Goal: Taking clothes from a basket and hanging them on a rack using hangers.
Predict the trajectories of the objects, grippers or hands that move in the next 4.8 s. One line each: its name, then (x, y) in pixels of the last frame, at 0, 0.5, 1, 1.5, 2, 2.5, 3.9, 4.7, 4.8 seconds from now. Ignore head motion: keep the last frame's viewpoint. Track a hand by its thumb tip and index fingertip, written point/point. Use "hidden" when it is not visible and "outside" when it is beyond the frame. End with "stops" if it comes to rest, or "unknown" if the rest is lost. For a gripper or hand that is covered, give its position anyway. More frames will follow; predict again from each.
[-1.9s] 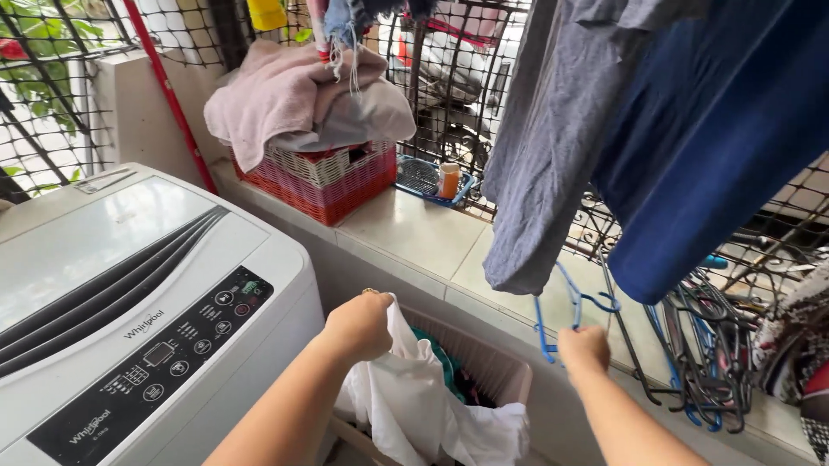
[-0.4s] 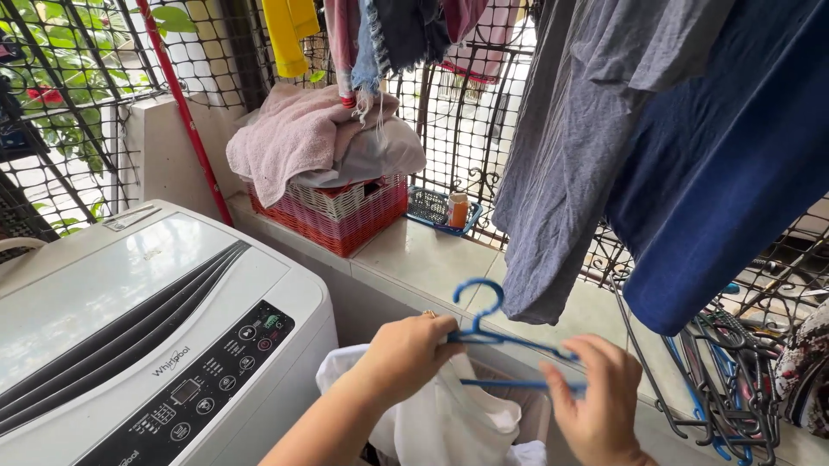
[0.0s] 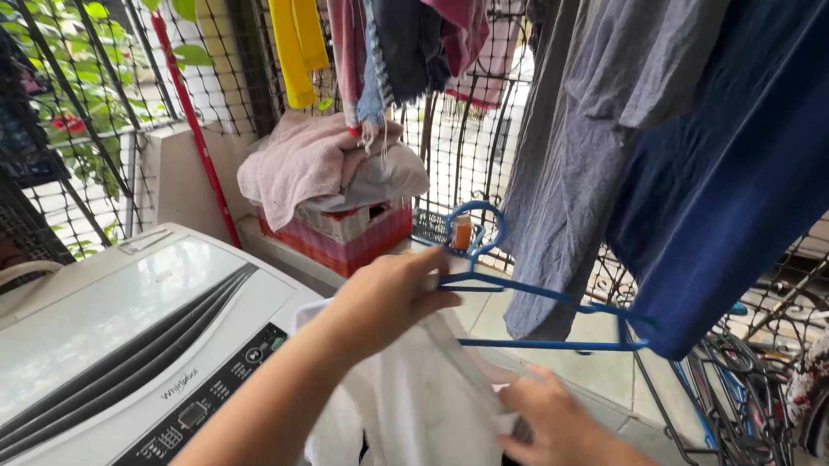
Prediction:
white shirt: (408, 401) (439, 345) (444, 345) (474, 312) (430, 176) (530, 133) outside outside outside
blue plastic hanger: (499, 287) (409, 218) (438, 195) (485, 186) (534, 105) outside outside outside outside
pink geometric-patterned garment: (460, 32) (460, 32) (460, 32) (460, 32) (460, 32) (460, 32) outside outside outside
left hand: (454, 302)/(438, 284) (360, 243)/(359, 216) (395, 221)/(401, 204) (349, 154)/(355, 149) (335, 126)/(337, 134) (422, 38)/(395, 50) outside outside outside
right hand: (504, 436)/(504, 399) (579, 321)/(596, 316) (496, 246)/(522, 203) (555, 201)/(586, 206) (619, 132)/(645, 140) (701, 59)/(724, 51) outside outside outside

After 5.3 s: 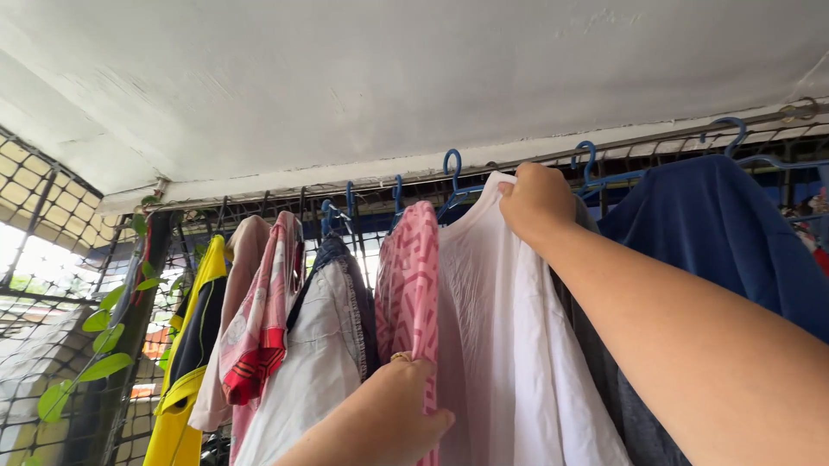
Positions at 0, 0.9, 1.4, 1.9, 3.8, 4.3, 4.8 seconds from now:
white shirt: (512, 343) (502, 386) stops
blue plastic hanger: (456, 193) (451, 221) (451, 221) (451, 221) hidden hidden hidden
pink geometric-patterned garment: (411, 304) (404, 359) (383, 359) (364, 366) outside outside hidden
gray shirt: (602, 382) (635, 380) (648, 361) (661, 350) outside stops
left hand: (441, 422)/(420, 391) (418, 375)/(417, 314) (406, 348)/(389, 316) (402, 364)/(379, 309) unknown
right hand: (500, 185)/(519, 193) (535, 189)/(537, 185) (607, 206)/(620, 208) (611, 182)/(639, 153) unknown

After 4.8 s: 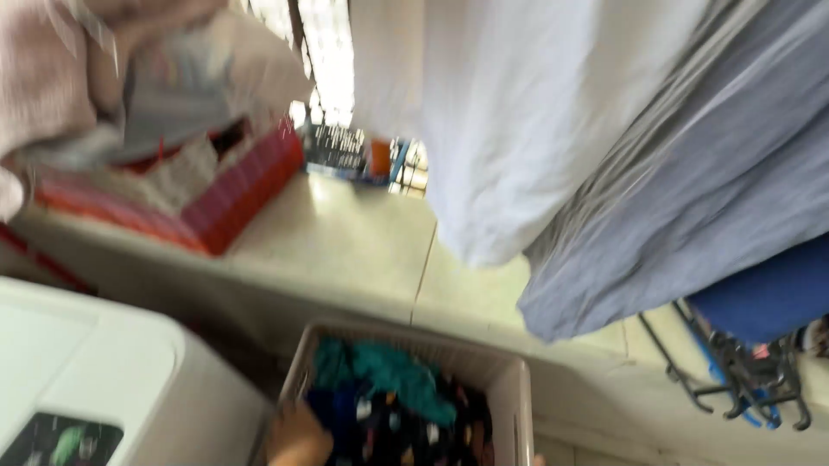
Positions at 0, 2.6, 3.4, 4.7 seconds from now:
beige plastic laundry basket: (408, 408) outside outside outside
left hand: (323, 448)/(302, 421) outside outside outside

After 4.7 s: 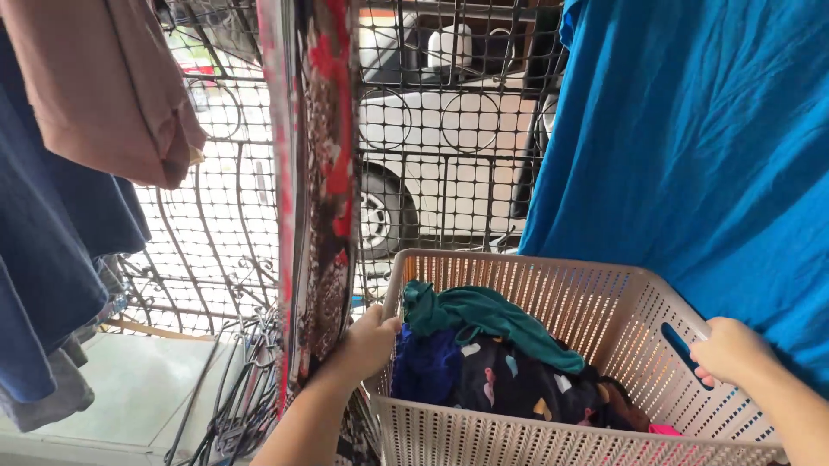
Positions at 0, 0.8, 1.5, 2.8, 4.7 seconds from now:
beige plastic laundry basket: (551, 369) (544, 372) (480, 323) stops
red, white and brown patterned dress: (313, 194) (313, 194) (313, 194) (316, 213) (316, 201)
left hand: (396, 319)/(387, 319) (396, 311)/(400, 299) (406, 302)/(408, 290) (282, 394)/(270, 369) (348, 333)/(351, 338)
right hand: (695, 346)/(695, 342) (662, 326)/(672, 288) (369, 328)/(387, 283) (328, 283)/(341, 266) (359, 288)/(353, 286)

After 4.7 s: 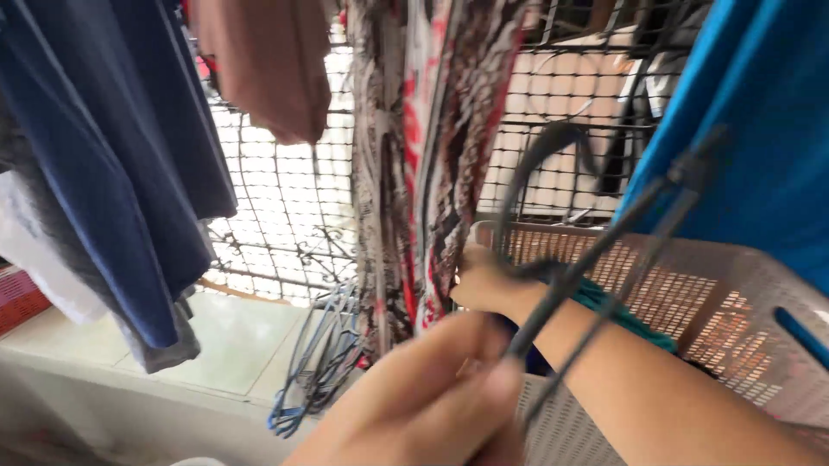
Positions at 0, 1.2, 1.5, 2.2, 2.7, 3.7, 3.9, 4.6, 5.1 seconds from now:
teal garment: (615, 315) (615, 315) (567, 305) (572, 304) (598, 290) (602, 319) (614, 328) (581, 339) (594, 339)
black plastic hanger: (583, 278) (593, 218) (602, 221) (608, 209) (656, 189) (639, 211) (685, 199) (651, 212) (674, 196)
red, white and brown patterned dress: (421, 175) (438, 190) stops
left hand: (540, 357)/(538, 362) (564, 298)/(558, 289) (510, 293)/(508, 270) (549, 262)/(542, 261) (603, 241)/(569, 194) (582, 241)/(588, 228) (560, 238)/(535, 241) (561, 237)/(570, 243) (583, 251)/(534, 263)
right hand: (454, 275)/(444, 271) (642, 237)/(675, 264) (647, 248)/(659, 279) (635, 257)/(647, 274) (650, 257)/(646, 249) (620, 289)/(647, 274) (650, 255)/(681, 255) (636, 285)/(663, 275) (655, 253)/(668, 253)

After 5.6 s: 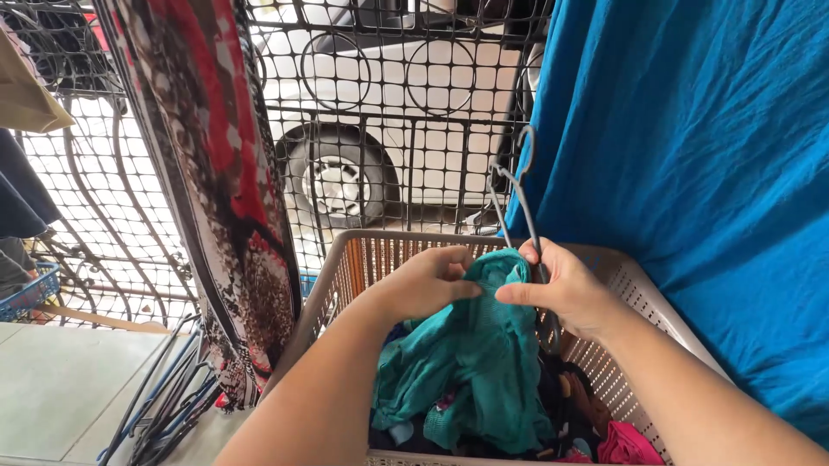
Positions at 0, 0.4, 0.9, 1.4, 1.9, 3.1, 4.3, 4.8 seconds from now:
teal garment: (466, 356) (461, 343) (472, 351) (449, 323) (460, 341) (436, 349) (442, 350) (452, 355)
black plastic hanger: (523, 214) (545, 201) (531, 190) (485, 217) (536, 204) (518, 233) (494, 242) (482, 245)
left hand: (479, 297)/(465, 286) (462, 260)/(451, 254) (484, 279)/(463, 261) (399, 196)/(401, 207) (409, 225)/(389, 216) (364, 218)/(352, 224) (377, 214)/(364, 214) (422, 233)/(428, 230)
right hand: (504, 293)/(528, 265) (525, 265)/(543, 260) (508, 267)/(534, 263) (515, 296)/(506, 275) (524, 280)/(551, 263) (592, 240)/(629, 285) (544, 256)/(535, 256) (536, 249)/(532, 249)

